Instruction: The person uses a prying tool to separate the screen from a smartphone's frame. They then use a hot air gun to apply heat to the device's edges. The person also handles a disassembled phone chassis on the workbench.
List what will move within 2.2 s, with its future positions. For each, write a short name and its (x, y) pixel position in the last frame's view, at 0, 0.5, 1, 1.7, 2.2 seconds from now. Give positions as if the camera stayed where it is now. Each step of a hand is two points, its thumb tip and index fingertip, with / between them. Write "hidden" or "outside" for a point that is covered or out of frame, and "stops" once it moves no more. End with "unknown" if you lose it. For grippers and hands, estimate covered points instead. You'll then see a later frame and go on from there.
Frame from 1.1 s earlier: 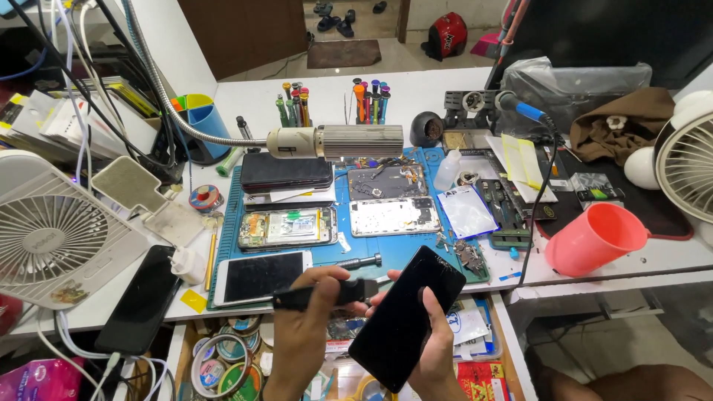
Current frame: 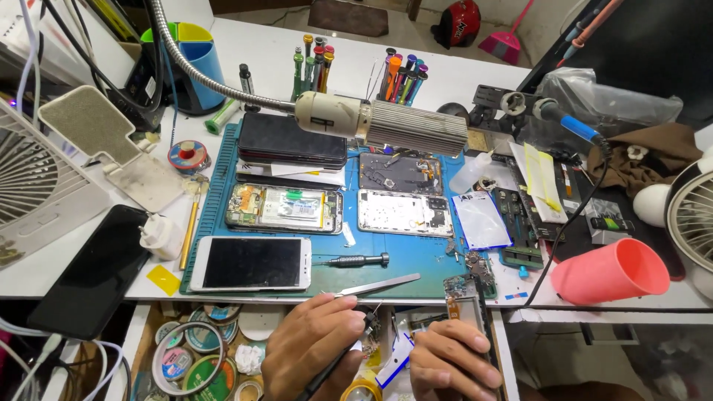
black smartphone with cracked screen: (468, 323) (412, 332) stops
black-handled prying tool: (332, 363) (339, 350) (349, 356) (345, 334) (338, 329)
left hand: (358, 349)/(361, 324) (367, 329)/(374, 321) (379, 336)/(384, 324) (366, 323)/(375, 314) (352, 316)/(363, 311)
right hand: (474, 334)/(491, 345) (459, 301)/(391, 287) (476, 303)/(393, 288) (472, 304)/(400, 283) (453, 293)/(393, 290)

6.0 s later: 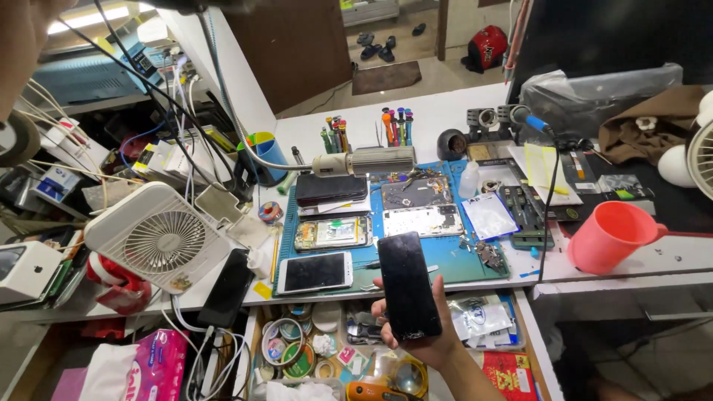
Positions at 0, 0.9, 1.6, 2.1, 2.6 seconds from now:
black smartphone with cracked screen: (409, 285) (396, 301) (386, 301) (384, 317) (386, 313)
black hot air gun: hidden hidden (271, 253) (307, 232) (323, 272)
right hand: (439, 276)/(374, 283) (427, 290)/(361, 297) (404, 288)/(356, 300) (405, 301)/(345, 311) (407, 298)/(354, 302)

